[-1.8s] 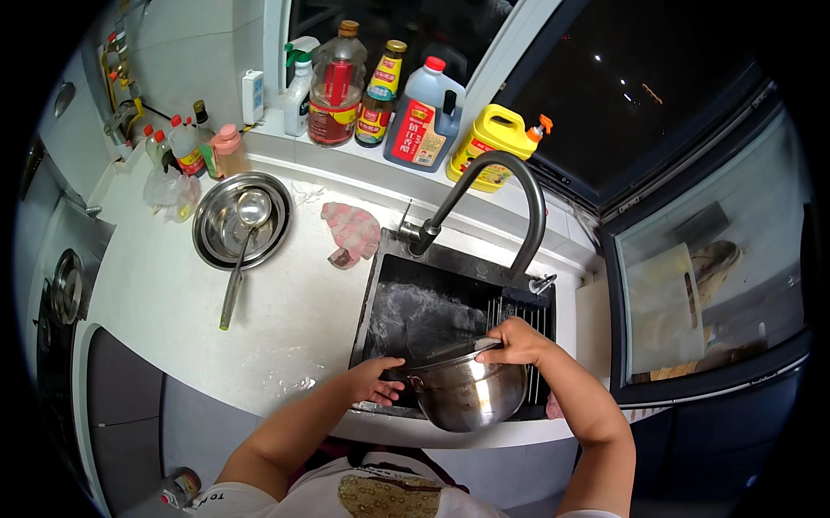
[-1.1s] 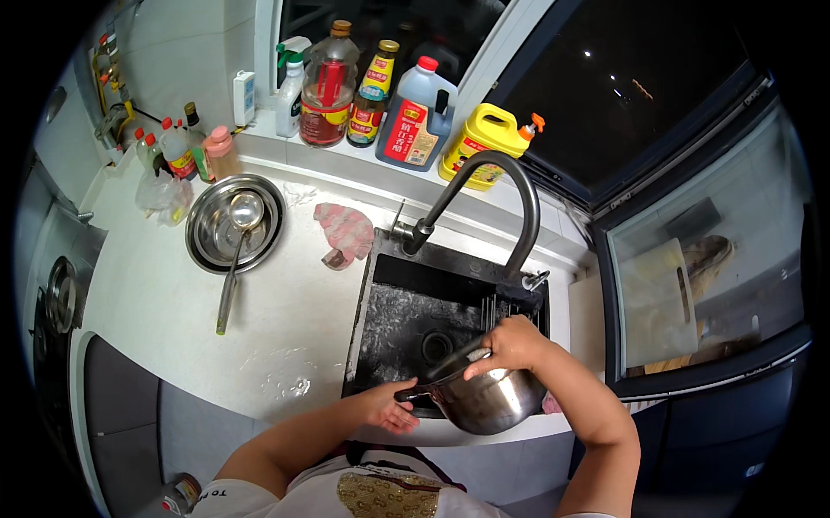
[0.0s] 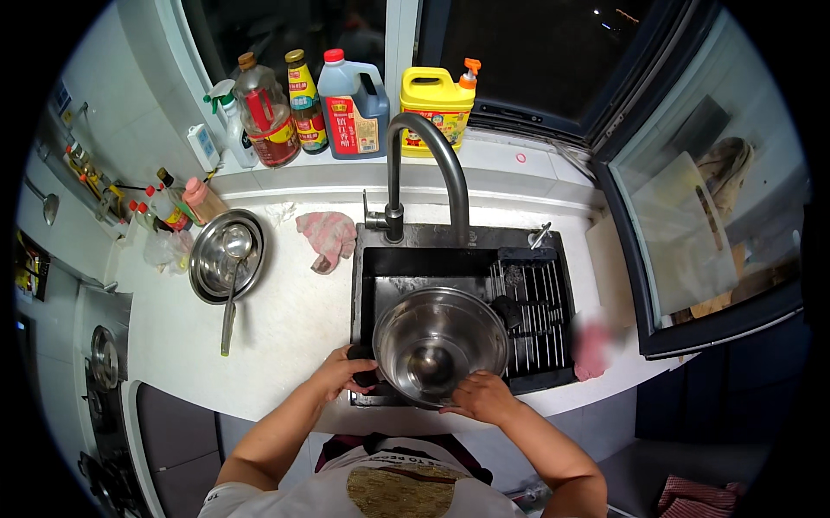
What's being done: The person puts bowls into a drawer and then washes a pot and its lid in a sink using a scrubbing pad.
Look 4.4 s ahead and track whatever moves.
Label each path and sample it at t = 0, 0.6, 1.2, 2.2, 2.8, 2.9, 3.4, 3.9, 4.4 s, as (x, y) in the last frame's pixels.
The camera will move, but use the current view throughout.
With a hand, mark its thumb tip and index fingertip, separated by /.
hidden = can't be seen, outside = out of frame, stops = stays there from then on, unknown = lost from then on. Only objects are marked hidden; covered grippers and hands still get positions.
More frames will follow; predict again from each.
steel pot with black handles: (440, 346) (441, 343) (442, 344) (443, 350) (444, 347) (448, 347) (437, 350) (431, 350) (414, 355)
gray scrubbing pad: hidden hidden hidden (428, 353) (445, 324) (448, 319) (464, 289) (479, 290) (453, 278)
left hand: (374, 359)/(372, 357) (360, 217)/(364, 194) (353, 222)/(359, 198) (385, 352)/(381, 342) (384, 357)/(379, 347) (385, 360)/(379, 350) (378, 366)/(371, 356) (371, 373)/(362, 363) (361, 393)/(350, 385)
right hand: (445, 410)/(465, 402) (441, 402)/(464, 397) (441, 402)/(463, 395) (443, 363)/(443, 358) (444, 308)/(441, 312) (415, 330)/(412, 336) (474, 319)/(472, 311) (475, 291)/(485, 285) (455, 286)/(461, 281)

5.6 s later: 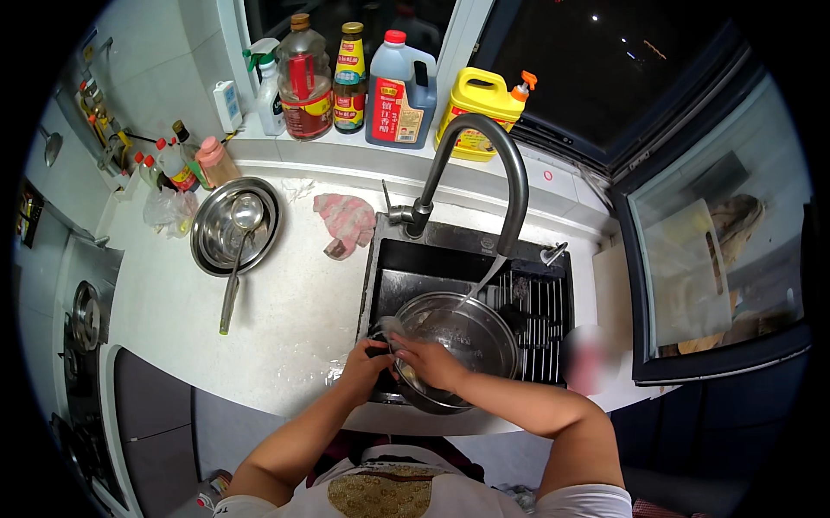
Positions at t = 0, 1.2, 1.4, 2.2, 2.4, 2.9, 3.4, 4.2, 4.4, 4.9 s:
steel pot with black handles: (454, 351) (444, 343) (451, 317) (476, 314) (474, 314) (449, 310) (415, 326) (428, 329) (431, 327) (382, 326)
gray scrubbing pad: (390, 329) (459, 315) (444, 302) (484, 303) (475, 292) (522, 321) (517, 333) stops
left hand: (391, 358)/(385, 347) (419, 343)/(418, 335) (412, 339)/(413, 330) (492, 284)/(485, 290) (475, 269)/(473, 278) (402, 289)/(406, 285) (372, 336)/(379, 324) (351, 335)/(372, 319) (345, 336)/(366, 318) (292, 364)/(310, 343)
right hand: (400, 356)/(395, 341) (461, 339)/(464, 316) (437, 328)/(444, 303) (479, 312)/(483, 296) (463, 309)/(474, 288) (523, 327)/(526, 321) (391, 259)/(391, 241) (506, 312)/(509, 305) (506, 327)/(485, 328) (437, 312)/(429, 311)

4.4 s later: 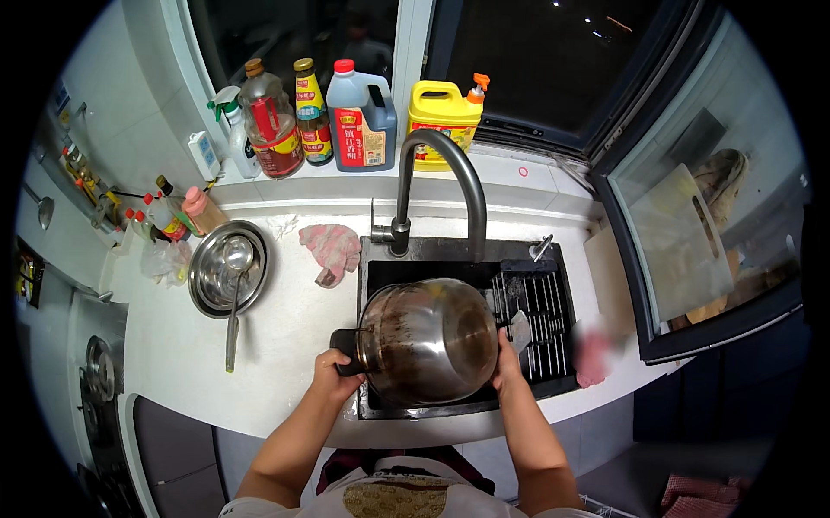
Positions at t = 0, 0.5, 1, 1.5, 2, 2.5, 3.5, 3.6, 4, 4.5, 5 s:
steel pot with black handles: (428, 341) (380, 346) (319, 346) (307, 348) (312, 365) (307, 361) (314, 331) (314, 330) (318, 330) (314, 337) (311, 343)
pink and gray striped cloth: (331, 250) (331, 250) (331, 250) (331, 250) (344, 242) (492, 230) (346, 421) (361, 419) (498, 405) (423, 324) (333, 254)
left hand: (343, 360)/(362, 340) (298, 392)/(312, 371) (265, 382)/(268, 382) (258, 380)/(254, 392) (256, 393)/(251, 401) (263, 391)/(250, 393) (262, 357)/(260, 383) (261, 357)/(259, 383) (265, 356)/(262, 382) (263, 362)/(256, 384) (259, 374)/(255, 384)
right hand: (504, 329)/(485, 334) (433, 325)/(426, 325) (381, 318)/(383, 309) (373, 319)/(381, 311) (348, 266)/(343, 249) (481, 239)/(488, 228) (338, 428)/(330, 416) (351, 427)/(343, 414) (491, 403)/(501, 392) (416, 326)/(414, 317) (369, 303)/(375, 294)

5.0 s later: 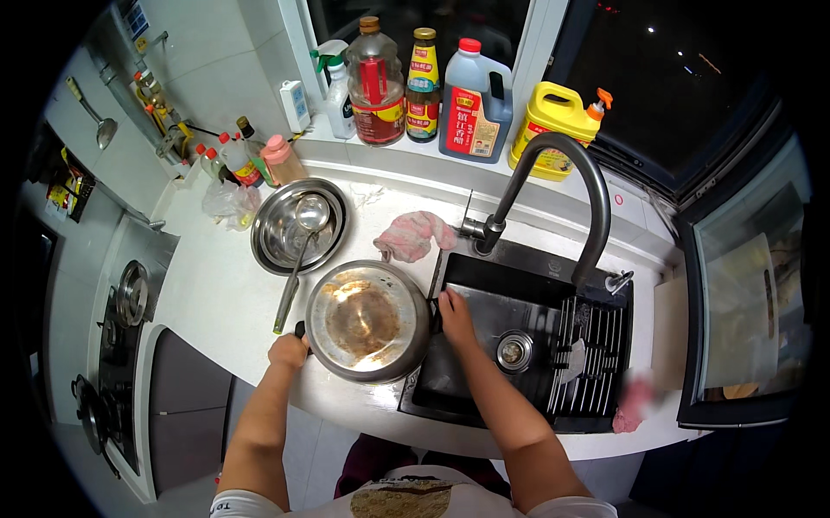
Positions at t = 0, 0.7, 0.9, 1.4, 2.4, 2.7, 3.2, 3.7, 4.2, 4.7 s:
steel pot with black handles: (368, 320) (398, 335) (414, 340) (448, 353) (496, 339) (495, 344) (484, 346) (481, 345) (481, 356) (468, 355)
steel wool scourer: hidden hidden hidden hidden (577, 311) (584, 322) (507, 362) (465, 368) (502, 362) (458, 368)
left hand: (303, 338)/(296, 347) (332, 348)/(311, 351) (342, 346)/(323, 349) (373, 340)/(372, 324) (463, 387)/(470, 354) (468, 388)/(471, 357) (460, 375)/(468, 353) (443, 379)/(452, 357) (442, 388)/(455, 362) (424, 388)/(439, 364)
right hand: (440, 294)/(446, 286) (468, 321)/(469, 320) (486, 326)/(484, 326) (502, 331)/(488, 330) (569, 323)/(574, 306) (586, 319)/(584, 315) (500, 376)/(513, 355) (461, 389)/(475, 365) (501, 371)/(504, 353) (467, 376)/(463, 361)

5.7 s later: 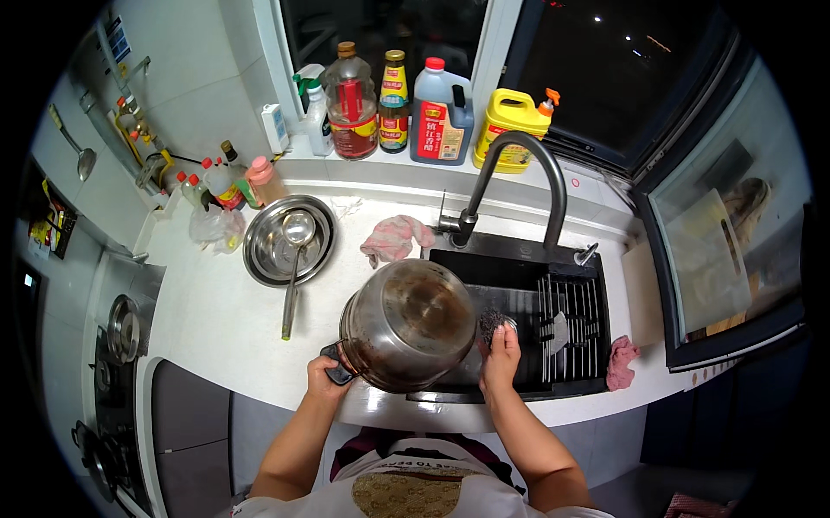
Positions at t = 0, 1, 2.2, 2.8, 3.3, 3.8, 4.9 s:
steel pot with black handles: (409, 324) (389, 322) (403, 329) (403, 329) (392, 321) (392, 315) hidden
steel wool scourer: (492, 325) (458, 327) (533, 121) (562, 198) (466, 303) (450, 302) (401, 285)
left hand: (333, 362)/(339, 349) (330, 357)/(310, 362) (526, 113)/(545, 104) (488, 171)/(515, 152) (323, 352)/(323, 357) (337, 355)/(318, 348) unknown
right hand: (499, 329)/(496, 319) (469, 329)/(461, 323) (543, 123)/(528, 119) (570, 206)/(564, 202) (476, 311)/(470, 302) (460, 306)/(453, 298) (408, 295)/(403, 288)

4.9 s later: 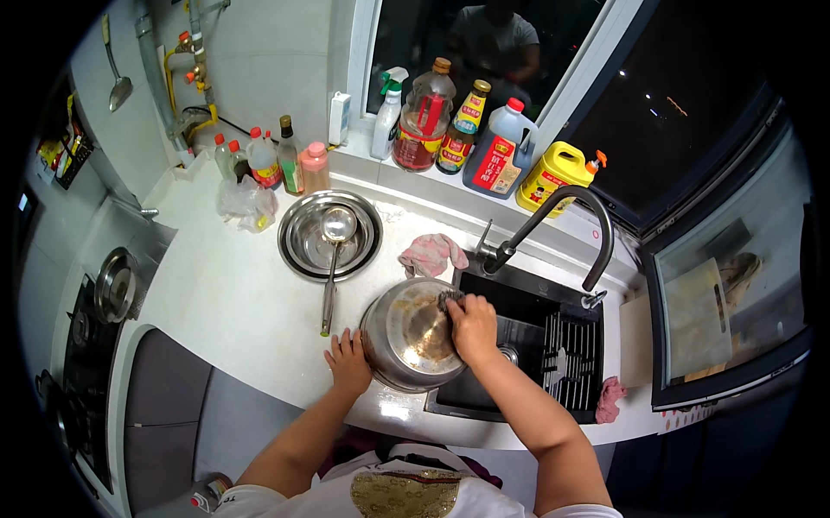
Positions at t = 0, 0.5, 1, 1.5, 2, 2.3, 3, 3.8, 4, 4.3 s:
right hand: (455, 310)/(451, 303) (460, 298)/(452, 286) (466, 308)/(456, 296) (472, 313)/(461, 302) (462, 303)/(452, 295) (466, 306)/(459, 298) (467, 305)/(460, 299) (465, 301)/(457, 293) (471, 307)/(462, 300) (457, 300)/(448, 290)

